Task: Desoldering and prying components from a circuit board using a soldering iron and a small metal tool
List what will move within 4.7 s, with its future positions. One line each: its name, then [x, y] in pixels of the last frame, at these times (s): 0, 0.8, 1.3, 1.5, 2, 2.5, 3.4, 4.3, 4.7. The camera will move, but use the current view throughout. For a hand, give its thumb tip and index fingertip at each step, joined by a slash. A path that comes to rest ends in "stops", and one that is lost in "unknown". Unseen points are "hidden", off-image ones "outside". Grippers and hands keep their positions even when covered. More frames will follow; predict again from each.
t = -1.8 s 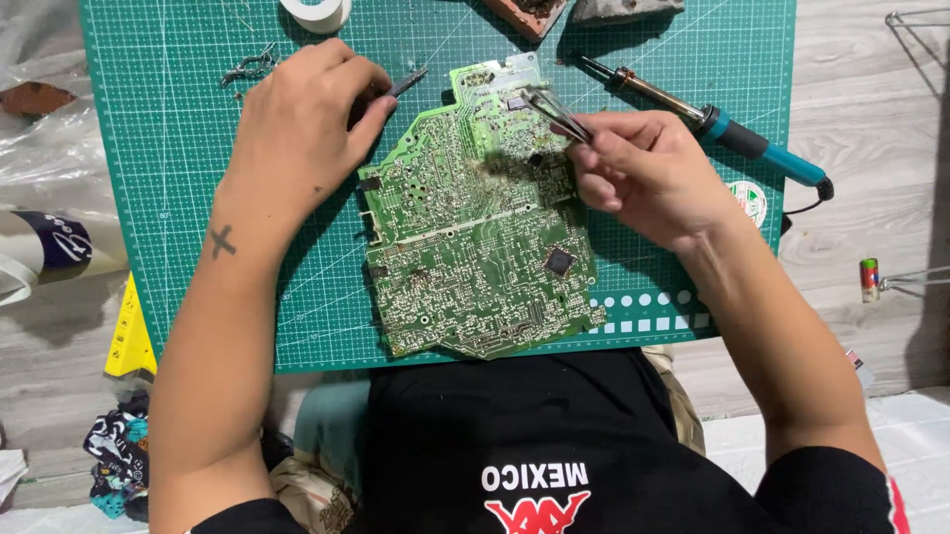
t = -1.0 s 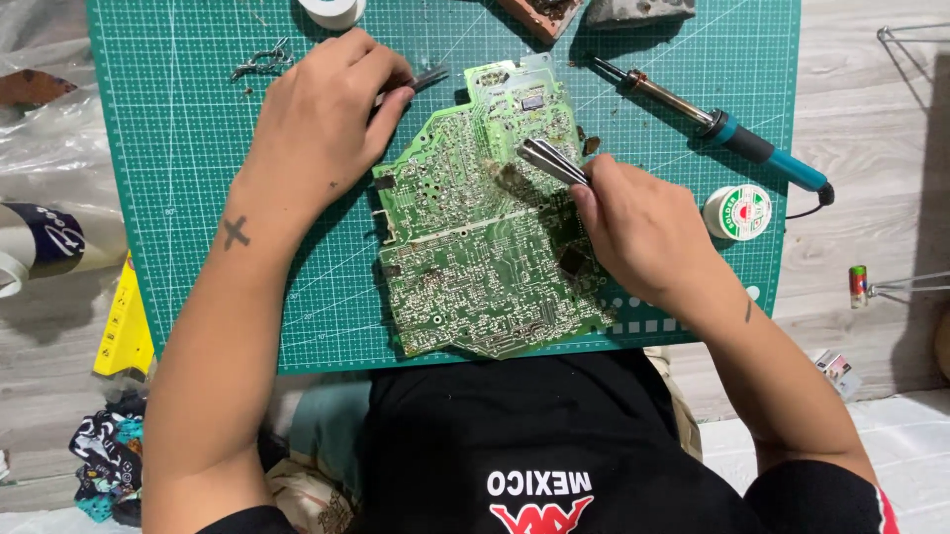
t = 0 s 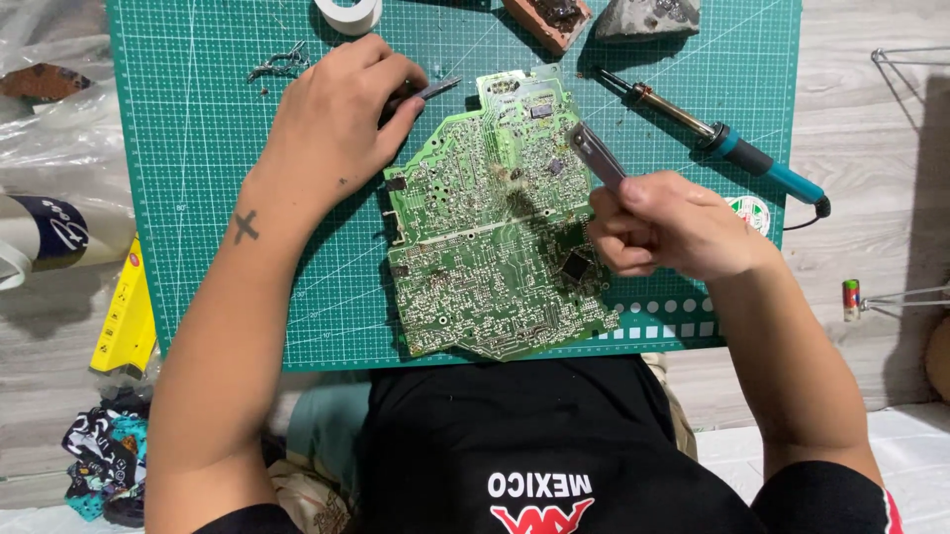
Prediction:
silver metal nail clipper: [600, 157] [548, 173] [558, 163] [559, 161] [542, 191] [592, 156] [509, 183] [491, 126] [558, 103]
left hand: [411, 95]/[414, 79] [415, 92]/[418, 76] [414, 97]/[417, 77] [413, 97]/[415, 76] [412, 93]/[415, 71] [410, 92]/[413, 74] [401, 54]/[382, 64] [761, 424]/[845, 341] [445, 21]/outside
right hand: [628, 180]/[652, 229] [568, 189]/[596, 200] [570, 184]/[597, 205] [565, 186]/[595, 203] [558, 202]/[598, 213] [605, 185]/[613, 196] [529, 181]/[567, 167] [504, 148]/[550, 129] [601, 115]/[615, 159]

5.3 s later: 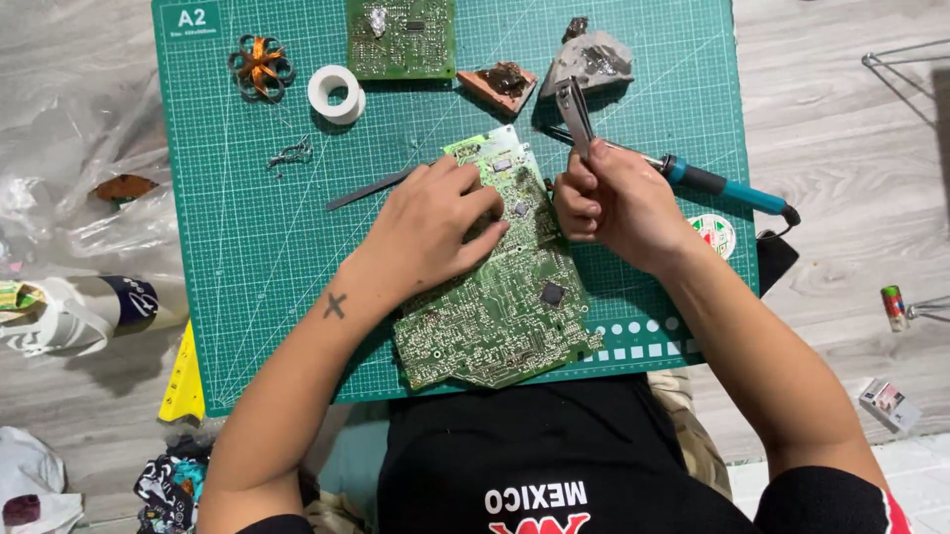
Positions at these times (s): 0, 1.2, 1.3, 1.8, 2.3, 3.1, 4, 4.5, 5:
silver metal nail clipper: [576, 119] [504, 227] [504, 224] [516, 207] [526, 193] [516, 199] [693, 120] [781, 208] [801, 215]
large irregular green circuit board: [488, 270] [484, 276] [484, 276] [485, 272] [488, 272] [488, 272] [480, 270] [476, 253] [476, 253]
left hand: [499, 225]/[490, 211] [405, 152]/[395, 181] [404, 153]/[394, 181] [413, 214]/[398, 244] [406, 217]/[410, 238] [404, 214]/[413, 234] [408, 215]/[409, 222] [539, 335]/[512, 329] [537, 339]/[531, 334]
right hand: [600, 135]/[597, 178] [533, 236]/[554, 241] [531, 236]/[551, 238] [537, 228]/[556, 229] [539, 223]/[554, 214] [532, 227]/[548, 220] [727, 159]/[691, 190] [830, 228]/[783, 257] [851, 243]/[802, 268]

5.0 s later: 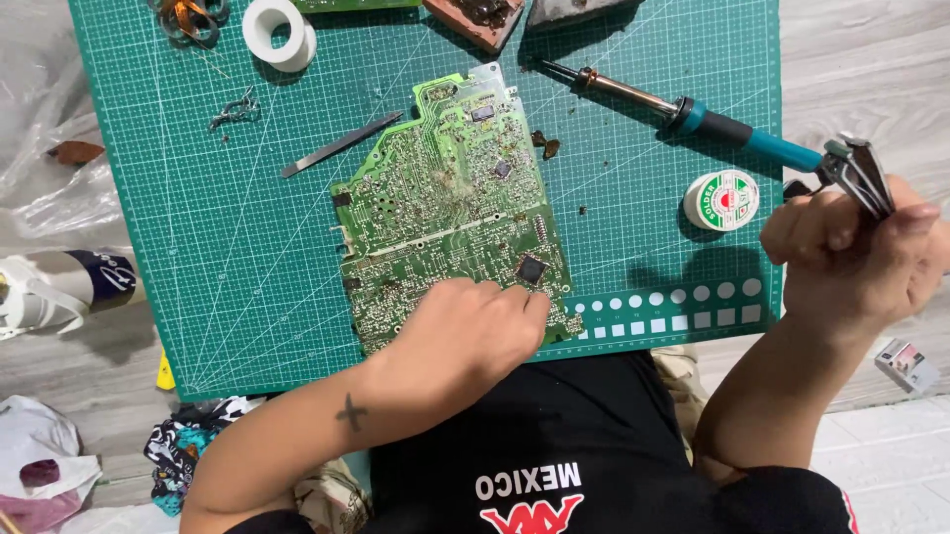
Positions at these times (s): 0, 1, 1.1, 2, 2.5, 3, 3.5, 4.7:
silver metal nail clipper: [859, 175] [824, 166] [823, 167] [805, 166] [795, 168] [791, 166] stops
left hand: [518, 325]/[511, 319] [514, 306]/[501, 307] [484, 264]/[467, 280] [474, 224]/[455, 239] [440, 182]/[416, 195] [486, 218]/[480, 222] [498, 215]/[493, 209] [561, 181]/[552, 191]
right hand: [927, 217]/[851, 243] [898, 198]/[820, 228] [896, 200]/[821, 230] [864, 199]/[802, 223] [856, 197]/[787, 218] [852, 195]/[790, 223] [847, 197]/[786, 221] [837, 193]/[786, 221]

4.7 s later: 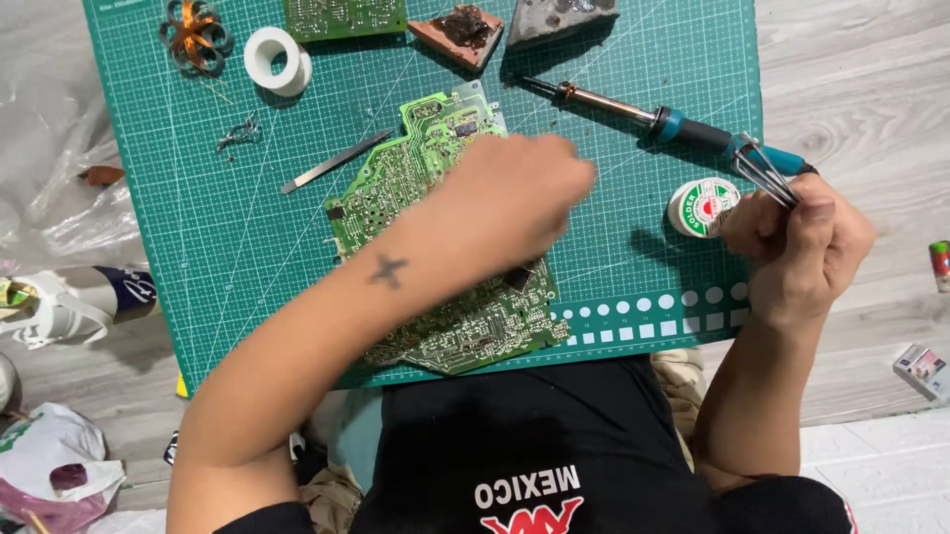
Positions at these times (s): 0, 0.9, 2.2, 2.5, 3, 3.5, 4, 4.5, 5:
silver metal nail clipper: [766, 174] [668, 150] [469, 189] [466, 195] [478, 185] [660, 23] [623, 33] outside [458, 143]
large irregular green circuit board: [442, 237] [441, 242] [438, 251] [437, 249] [441, 253] [449, 247] [464, 240] [454, 240] [454, 240]
left hand: [548, 190]/[539, 200] [411, 193]/[411, 161] [366, 181]/[364, 165] [363, 180]/[361, 164] [363, 180]/[362, 164] [443, 176]/[442, 163] [448, 163]/[432, 169] [398, 169]/[381, 182] [333, 141]/[351, 134]
right hand: [816, 198]/[771, 226] [647, 193]/[623, 216] [504, 208]/[515, 200] [498, 212]/[515, 194] [508, 200]/[520, 195] [671, 75]/[653, 99] [647, 78]/[641, 106] outside/[732, 70] [497, 171]/[519, 164]

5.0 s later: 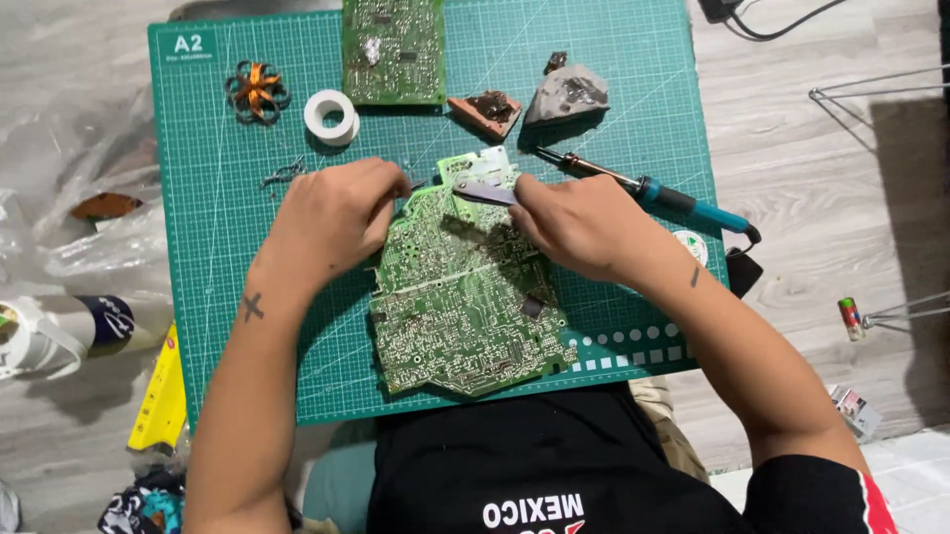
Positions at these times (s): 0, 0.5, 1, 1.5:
silver metal nail clipper: [487, 193] [496, 217] [494, 219] [489, 215]
left hand: [384, 184]/[401, 179] [377, 189]/[375, 211] [376, 185]/[374, 213] [381, 197]/[388, 201]
right hand: [520, 215]/[534, 212] [527, 237]/[545, 234] [525, 232]/[534, 230] [514, 226]/[534, 224]

